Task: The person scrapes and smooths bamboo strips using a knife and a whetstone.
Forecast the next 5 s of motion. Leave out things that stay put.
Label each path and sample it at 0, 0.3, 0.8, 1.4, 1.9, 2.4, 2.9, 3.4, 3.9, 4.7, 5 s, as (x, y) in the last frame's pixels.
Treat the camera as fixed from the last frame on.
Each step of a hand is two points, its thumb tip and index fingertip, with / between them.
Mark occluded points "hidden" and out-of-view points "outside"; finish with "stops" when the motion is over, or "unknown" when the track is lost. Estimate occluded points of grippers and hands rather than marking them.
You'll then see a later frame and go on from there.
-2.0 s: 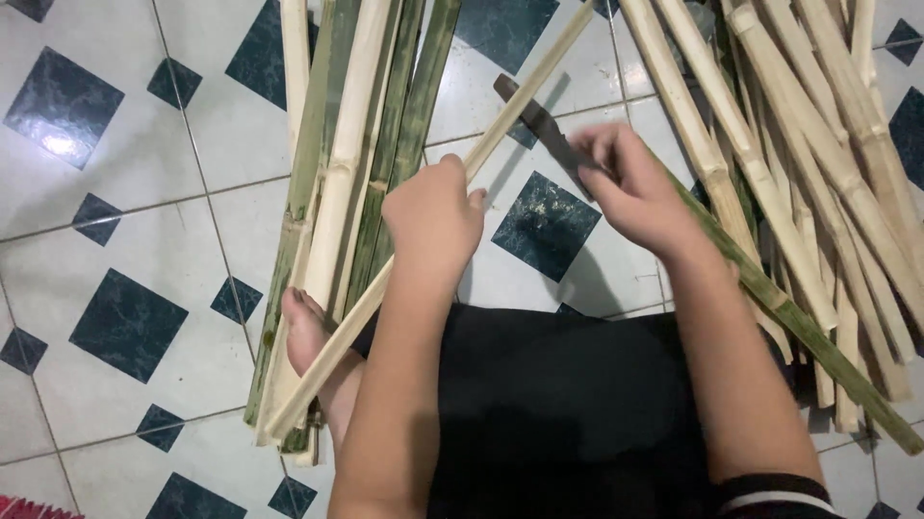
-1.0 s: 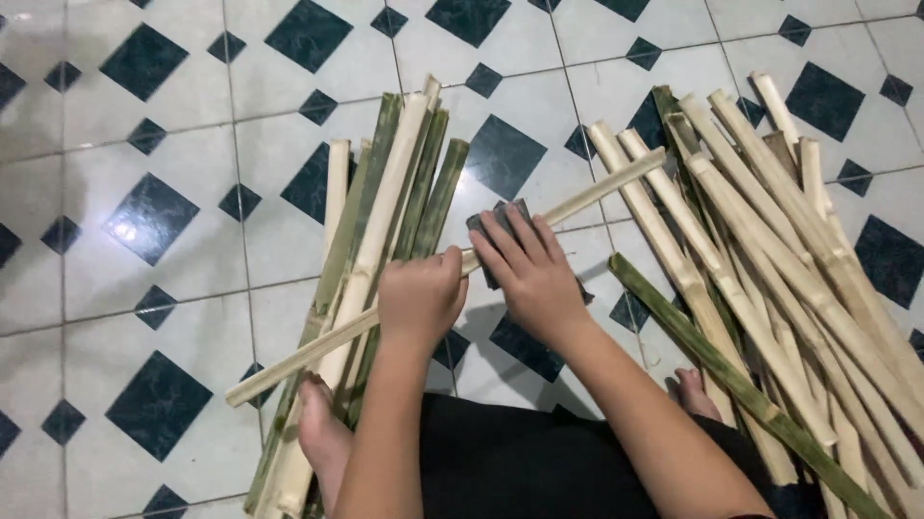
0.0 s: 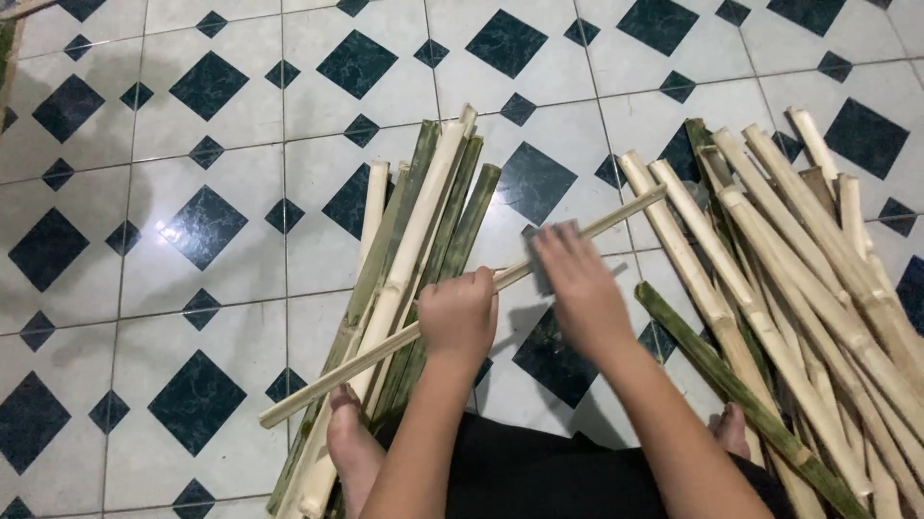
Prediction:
split bamboo strip: (466, 298) (463, 299) (467, 296) (458, 294) (453, 296) (449, 299) (447, 307) (445, 314) (443, 338) stops
gray sandpaper piece: (554, 254) (560, 247) (556, 249) (546, 253) (556, 245) (539, 253) (508, 273) (513, 273) (513, 275) (531, 263) (532, 262)
left hand: (480, 282)/(483, 292) (477, 278)/(481, 288) (480, 281)/(482, 286) (471, 271)/(470, 290) (471, 273)/(469, 289) (470, 288)/(468, 291) (478, 293)/(466, 290) (481, 298)/(469, 305) (483, 304)/(472, 328) stops
right hand: (564, 281)/(532, 235) (580, 274)/(545, 224) (567, 272)/(536, 229) (568, 274)/(531, 231) (574, 270)/(543, 221) (557, 273)/(523, 233) (526, 300)/(491, 256) (537, 298)/(498, 261) (539, 298)/(500, 265) (557, 287)/(523, 253) (560, 278)/(521, 250)

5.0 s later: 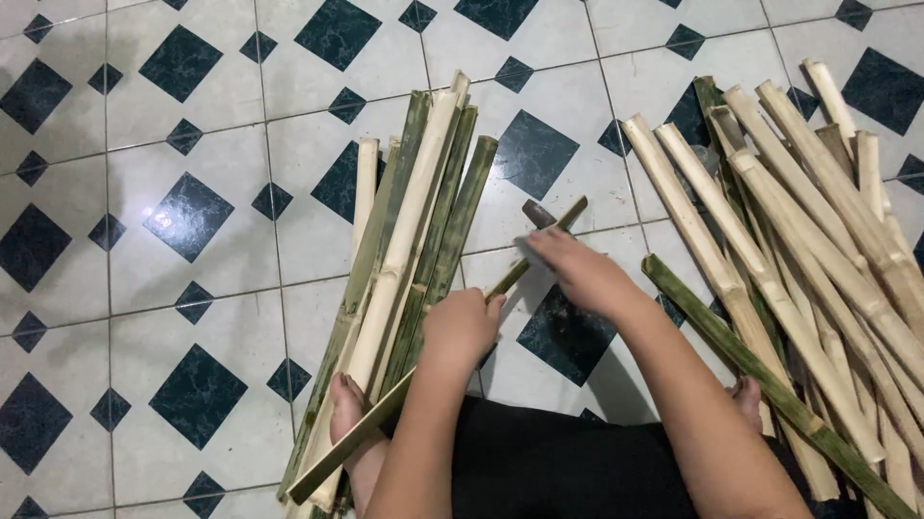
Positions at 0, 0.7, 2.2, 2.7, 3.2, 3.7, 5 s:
split bamboo strip: (452, 334) (444, 330) (437, 326) (436, 321) (437, 323) (443, 324) (445, 331)
gray sandpaper piece: (537, 249) (538, 255) (524, 265) (530, 258) (550, 256) (545, 259) (519, 264)
left hand: (492, 299)/(478, 325) (488, 304)/(471, 318) (482, 307)/(468, 309) (481, 303)/(466, 307) (484, 303)/(466, 307) (490, 305)/(474, 309) (486, 306)/(469, 302)
right hand: (567, 266)/(525, 237) (569, 272)/(528, 242) (552, 285)/(519, 253) (557, 276)/(523, 246) (574, 274)/(546, 239) (566, 280)/(542, 248) (552, 293)/(510, 249)

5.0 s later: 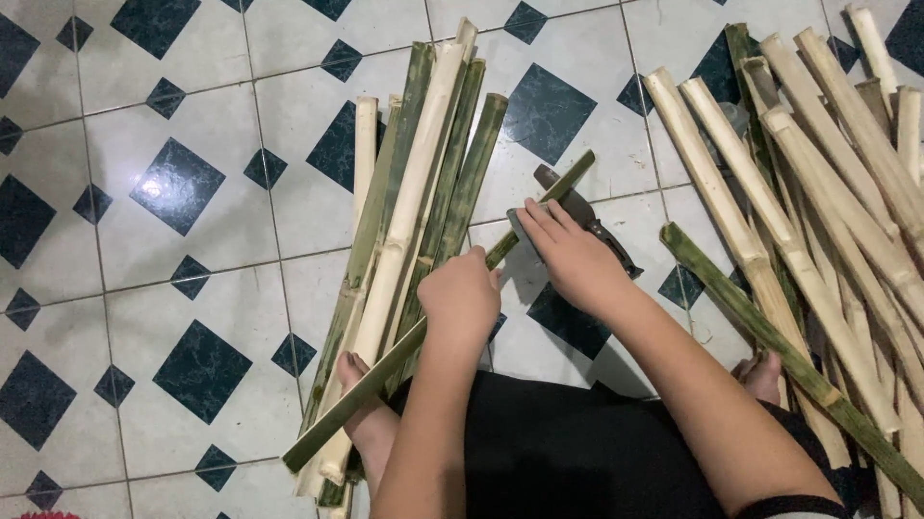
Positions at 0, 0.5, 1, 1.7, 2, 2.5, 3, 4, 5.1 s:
gray sandpaper piece: (528, 226) (548, 212) (526, 231) (529, 230) (538, 227) (546, 224) (568, 213) (579, 208) (581, 213)
left hand: (492, 273)/(474, 267) (481, 279)/(477, 259) (483, 278)/(477, 267) (480, 280)/(476, 262) (484, 280)/(479, 262) (484, 281)/(480, 265) (485, 284)/(480, 270) (489, 287)/(484, 269) (500, 291)/(484, 286)
right hand: (563, 258)/(518, 210) (569, 248)/(534, 201) (561, 259)/(514, 220) (565, 262)/(517, 220) (571, 252)/(527, 214) (582, 251)/(539, 212) (600, 239)/(561, 195) (608, 227)/(574, 189) (609, 226)/(575, 203)

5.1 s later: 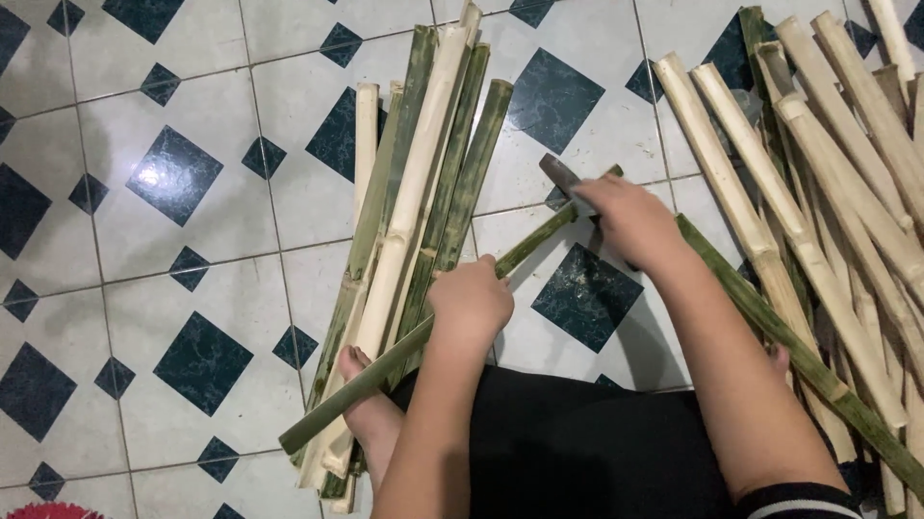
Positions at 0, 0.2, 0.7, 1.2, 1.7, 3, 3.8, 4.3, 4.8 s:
split bamboo strip: (461, 297) (458, 296) (460, 297) (461, 296) (461, 299) (442, 306) stops
gray sandpaper piece: (586, 200) (591, 203) (542, 230) (509, 262) (535, 221) (572, 194) (582, 194) (591, 189) (566, 203)
left hand: (503, 281)/(486, 275) (500, 283)/(484, 276) (499, 275)/(480, 276) (489, 267)/(475, 278) (495, 262)/(481, 283) (488, 266)/(481, 274) stops
right hand: (615, 213)/(580, 189) (618, 213)/(584, 191) (571, 248)/(529, 217) (540, 277)/(490, 240) (560, 246)/(519, 208) (598, 218)/(559, 178) (606, 216)/(570, 176) (614, 209)/(583, 168) (594, 230)/(555, 190)

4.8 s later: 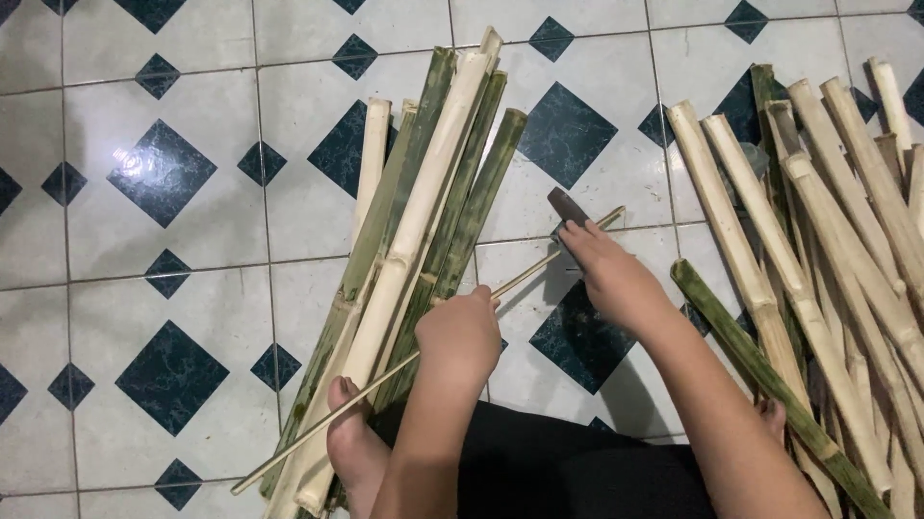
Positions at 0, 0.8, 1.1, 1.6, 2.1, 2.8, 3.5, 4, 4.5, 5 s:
split bamboo strip: (440, 339) (449, 337) (453, 337) (468, 309) (476, 320) (471, 323) (459, 308) (457, 308) (449, 298) (445, 298)
gray sandpaper piece: (572, 241) (566, 249) (554, 258) (534, 279) (541, 287) (556, 275) (561, 268) (571, 252) (565, 253) (587, 231)
left hand: (491, 297)/(483, 308) (494, 307)/(482, 319) (488, 316)/(487, 323) (484, 300)/(492, 303) (492, 307)/(499, 317) (516, 301)/(499, 312) (502, 289)/(492, 292) (495, 287)/(489, 289) (493, 280)/(488, 278) (491, 280)/(488, 273)
right hand: (598, 270)/(562, 227) (590, 280)/(557, 238) (579, 294)/(543, 248) (559, 308)/(524, 263) (562, 322)/(525, 271) (569, 321)/(543, 264) (577, 306)/(537, 260) (584, 292)/(555, 241) (570, 285)/(545, 237) (584, 254)/(572, 220)

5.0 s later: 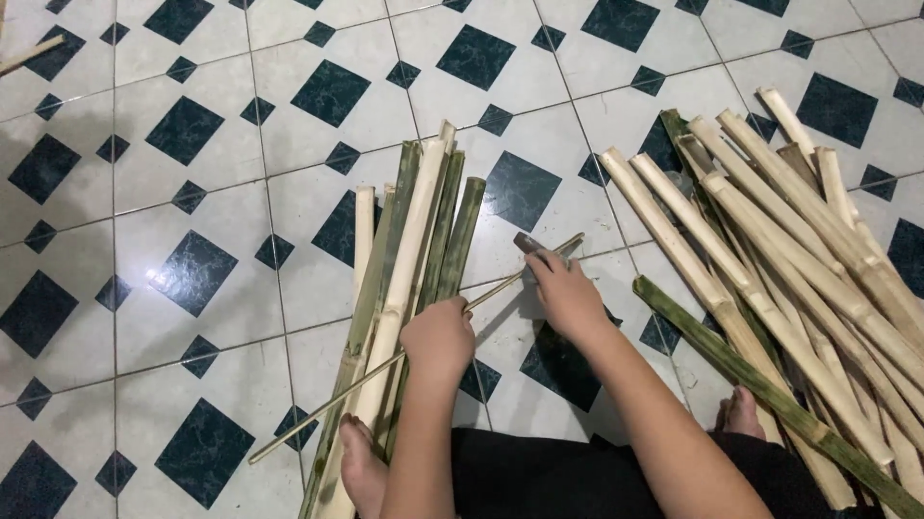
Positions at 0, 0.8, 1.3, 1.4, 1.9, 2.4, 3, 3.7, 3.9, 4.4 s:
split bamboo strip: (429, 339) (427, 335) (428, 335) (428, 336) (430, 333) (425, 334) (427, 345) (428, 364) (431, 364) (440, 373)
gray sandpaper piece: (541, 267) (545, 266) (566, 259) (560, 262) (562, 260) (503, 290) (490, 295) (487, 299) (494, 293) (493, 301)
left hand: (465, 316)/(464, 313) (462, 313)/(462, 308) (461, 313)/(463, 308) (462, 314)/(462, 310) (461, 315)/(463, 310) (458, 313)/(454, 308) (462, 320)/(456, 317) (454, 341)/(458, 318) (458, 345)/(460, 319) (462, 366)/(459, 323)
right hand: (543, 285)/(528, 260) (551, 284)/(541, 255) (574, 283)/(566, 247) (569, 284)/(558, 252) (570, 282)/(559, 249) (519, 315)/(496, 287) (504, 319)/(475, 289) (504, 318)/(470, 296) (512, 312)/(477, 288) (511, 321)/(477, 297)

